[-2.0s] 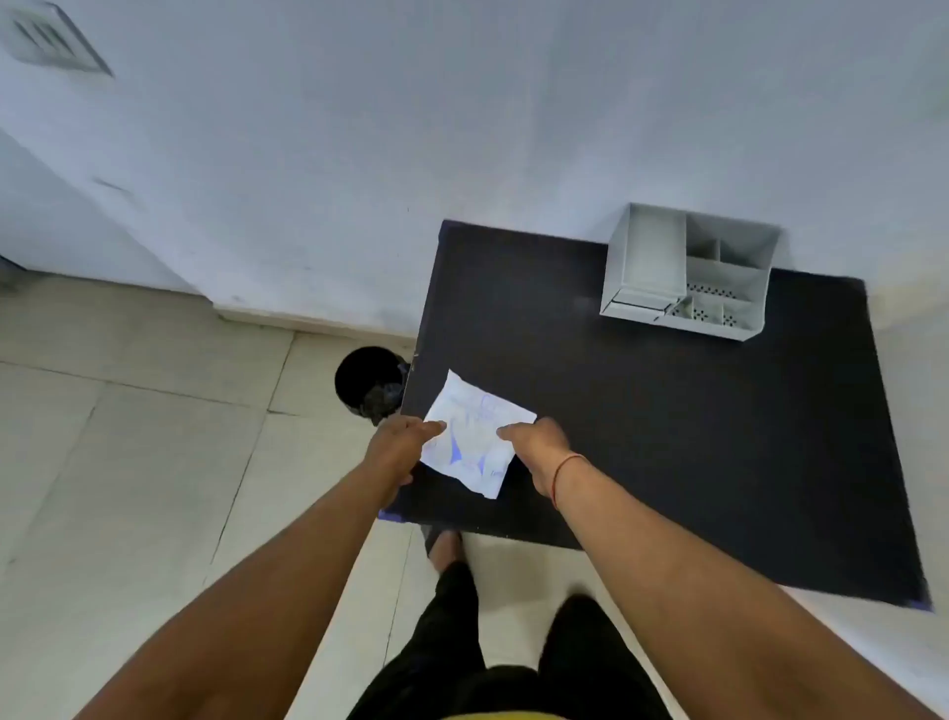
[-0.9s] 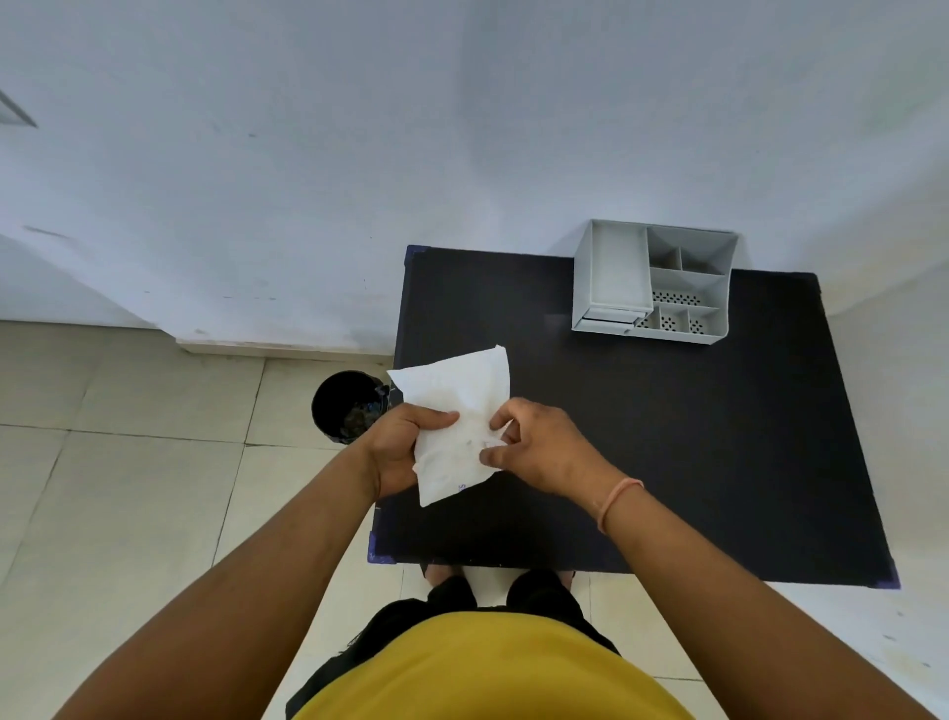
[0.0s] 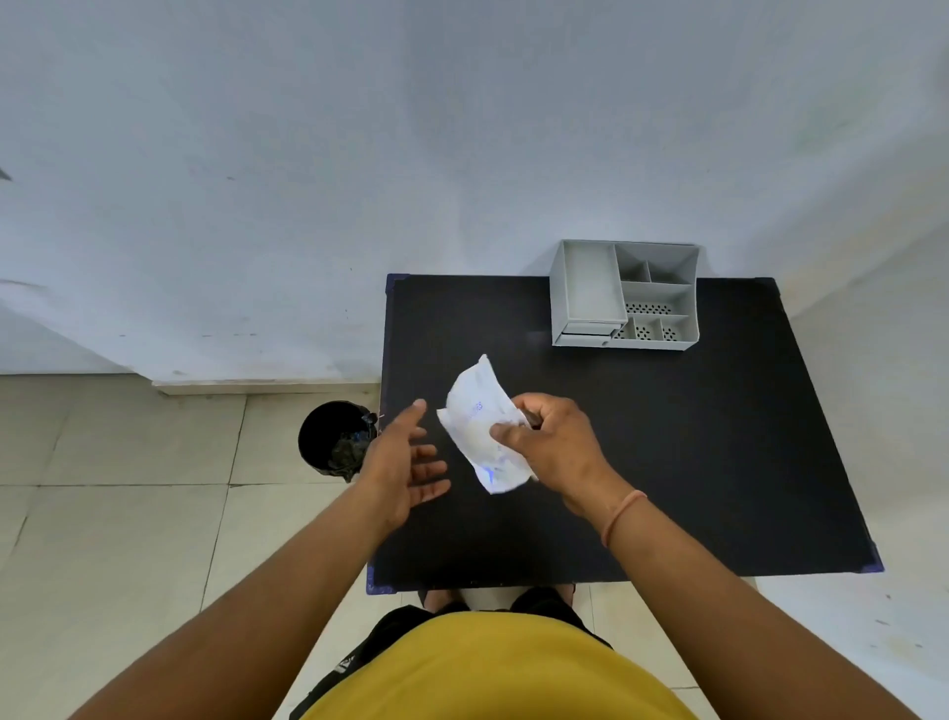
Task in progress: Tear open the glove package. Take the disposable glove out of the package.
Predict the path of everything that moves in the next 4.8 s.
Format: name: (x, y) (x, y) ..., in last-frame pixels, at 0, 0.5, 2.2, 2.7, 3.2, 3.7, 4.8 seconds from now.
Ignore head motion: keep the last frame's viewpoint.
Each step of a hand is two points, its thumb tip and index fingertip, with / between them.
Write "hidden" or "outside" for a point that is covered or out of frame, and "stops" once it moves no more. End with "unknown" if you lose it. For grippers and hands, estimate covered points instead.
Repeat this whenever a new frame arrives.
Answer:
white paper glove package with blue print: (483, 425) (487, 472) (499, 499) (499, 482) (493, 468) (478, 495) (491, 454)
left hand: (429, 407)/(437, 440) (499, 455)/(501, 460) (524, 477)/(523, 448) (464, 455)/(442, 410) (454, 469)/(462, 442) (430, 429)/(452, 444) (454, 445)/(451, 426)
right hand: (497, 427)/(498, 424) (496, 481)/(486, 442) (516, 491)/(502, 506) unknown

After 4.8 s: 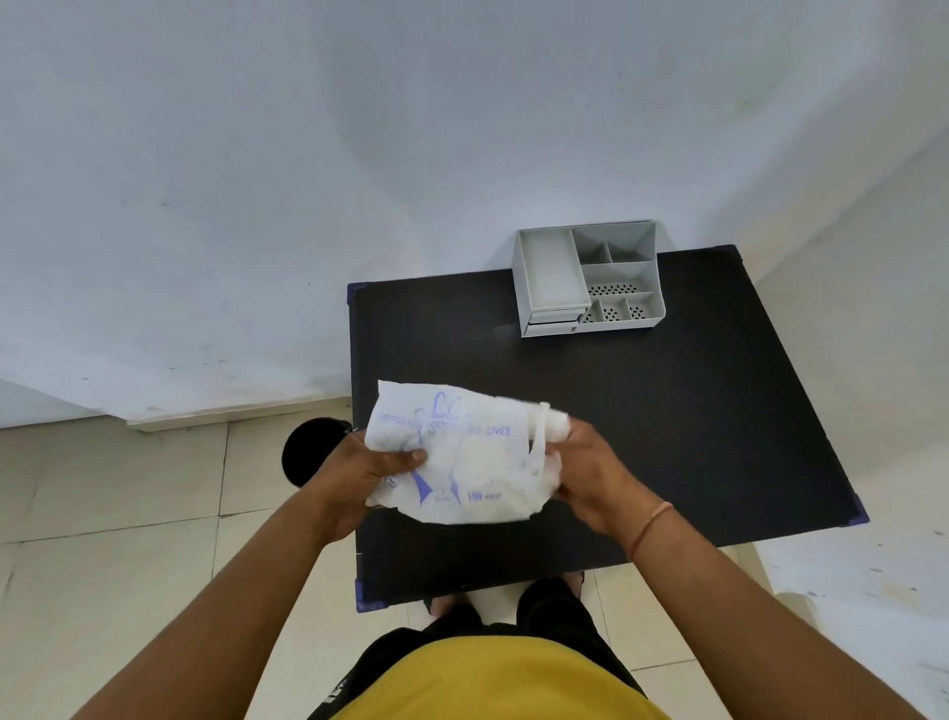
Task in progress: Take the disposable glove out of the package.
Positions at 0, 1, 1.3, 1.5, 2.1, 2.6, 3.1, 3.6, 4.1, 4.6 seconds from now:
white paper glove package with blue print: (461, 456) (430, 456) (438, 468) (431, 465) stops
white disposable glove: (556, 428) (566, 420) (556, 410) (543, 424) (567, 439) (596, 415) (645, 440) (658, 422) (650, 404) (649, 403)
left hand: (421, 451)/(419, 431) (410, 462)/(399, 453) (428, 461)/(378, 425) (482, 387)/(494, 402) (560, 419)/(561, 407) (588, 387)/(591, 388) (615, 377)/(649, 403) (633, 425)/(628, 412) (645, 393)/(634, 386) (649, 402)/(633, 387)
right hand: (527, 440)/(509, 420) (581, 412)/(581, 394) (574, 406)/(567, 393) (564, 416)/(550, 402) (601, 421)/(589, 401) (634, 417)/(617, 406) (660, 410)/(648, 398) (703, 372)/(657, 387) (674, 406)/(653, 395) (693, 329)/(648, 367)

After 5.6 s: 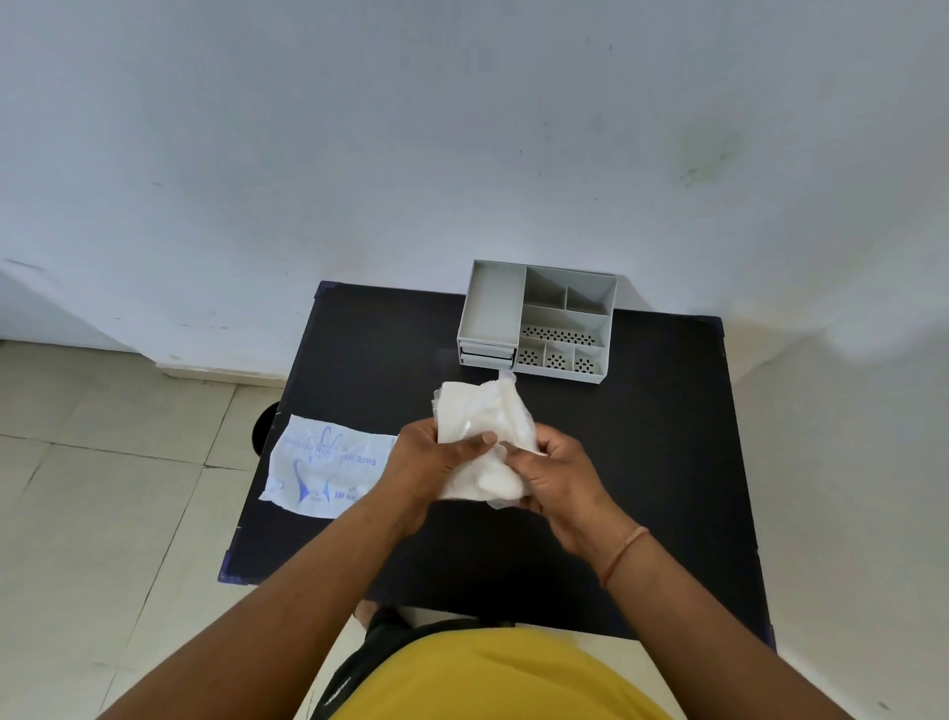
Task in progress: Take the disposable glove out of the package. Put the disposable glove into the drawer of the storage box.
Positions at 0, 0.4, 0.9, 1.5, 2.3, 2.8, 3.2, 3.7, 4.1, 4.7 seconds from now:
white disposable glove: (483, 439) (491, 422) (521, 417) (557, 383) (537, 393) (522, 382) (522, 387) (513, 381) (492, 385) (481, 376)
small grey storage box drawer: (486, 352) (486, 352) (486, 352) (489, 349) (482, 367) (476, 359) (472, 364) (466, 361) (463, 334) (463, 334)
left hand: (494, 436)/(480, 426) (494, 412)/(483, 392) (507, 377)/(505, 388) (478, 354)/(475, 345) (469, 404)/(458, 396) (458, 381)/(442, 389) (455, 399)/(455, 383) (452, 396)/(445, 380) (473, 388)/(474, 403) (463, 373)/(461, 372)
right hand: (498, 445)/(498, 433) (528, 413)/(516, 407) (521, 431)/(524, 417) (546, 402)/(557, 395) (521, 413)/(528, 398) (506, 402)/(514, 386) (507, 405)/(516, 393) (495, 399)/(508, 388) (475, 395)/(487, 393) (498, 388)/(499, 382)

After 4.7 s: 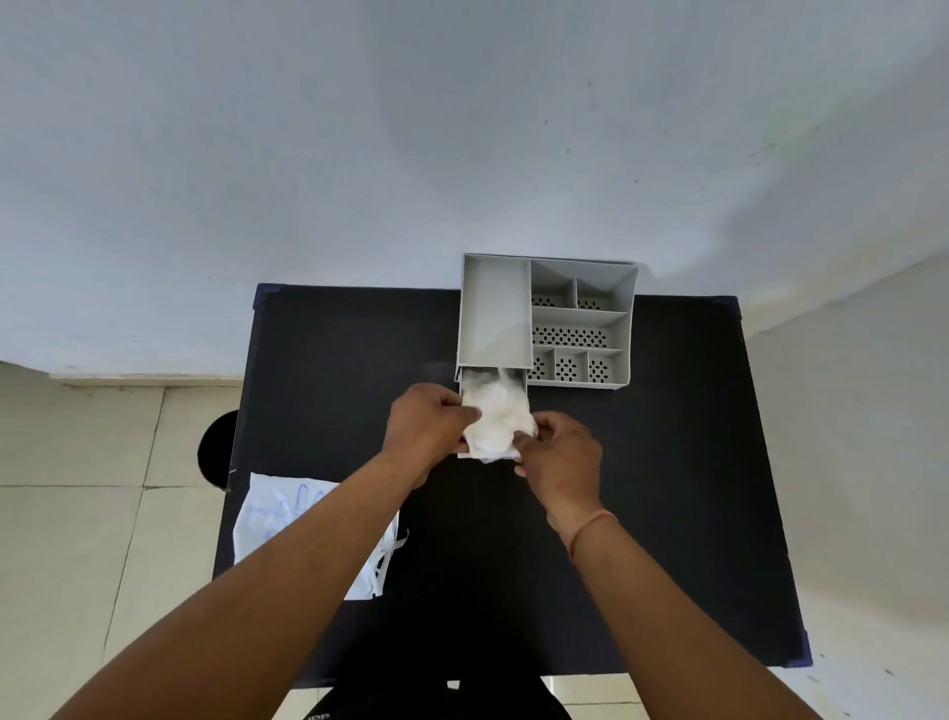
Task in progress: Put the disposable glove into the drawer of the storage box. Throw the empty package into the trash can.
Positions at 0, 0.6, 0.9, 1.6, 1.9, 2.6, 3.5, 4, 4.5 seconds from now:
white paper glove package with blue print: (301, 524) (301, 524) (301, 524) (301, 524) (301, 524) (301, 524) (301, 524) (301, 524) (307, 547)
white disposable glove: (497, 417) (496, 405) (491, 396) (484, 400) (486, 393) (494, 401) hidden hidden hidden
small grey storage box drawer: (494, 414) (494, 414) (494, 414) (494, 414) (494, 414) (497, 409) (496, 376) stops
left hand: (474, 416)/(469, 412) (487, 435)/(473, 410) (485, 475)/(476, 423) (460, 461)/(457, 458) (458, 463)/(465, 437) (463, 448)/(464, 435) (480, 401)/(478, 371) (440, 412)/(453, 400) (333, 522)/(332, 514)
right hand: (520, 432)/(520, 423) (517, 427)/(524, 405) (491, 454)/(492, 410) (498, 425)/(495, 383) (495, 455)/(475, 393) (521, 452)/(509, 443) (530, 389)/(517, 379) (482, 409)/(485, 396) (378, 516)/(400, 508)

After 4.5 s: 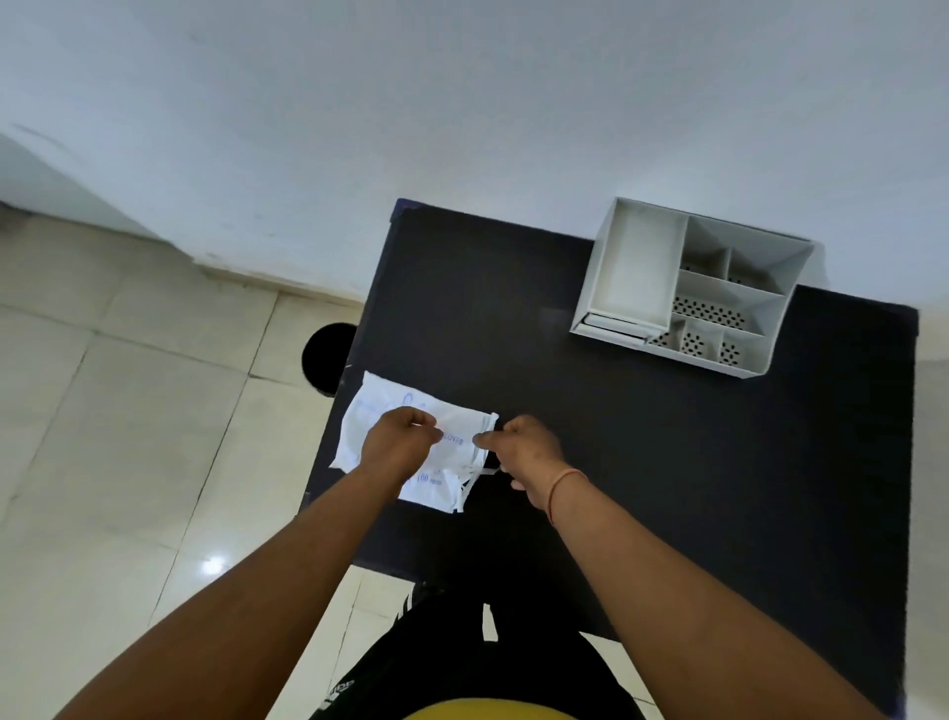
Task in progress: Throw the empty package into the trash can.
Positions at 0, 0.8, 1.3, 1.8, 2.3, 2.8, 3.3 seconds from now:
white paper glove package with blue print: (418, 442) (460, 606) (249, 636) outside outside (49, 243) (256, 304)
left hand: (436, 430)/(434, 424) (486, 521)/(464, 466) (323, 539)/(306, 495) (105, 479)/(111, 444) (38, 315)/(114, 345) (172, 257)/(198, 288) (271, 292)/(276, 309)
right hand: (478, 436)/(498, 436) (470, 482)/(440, 483) (370, 512)/(375, 485) (128, 465)/(122, 439) (144, 350)/(128, 336) (215, 314)/(225, 304) (310, 332)/(323, 340)

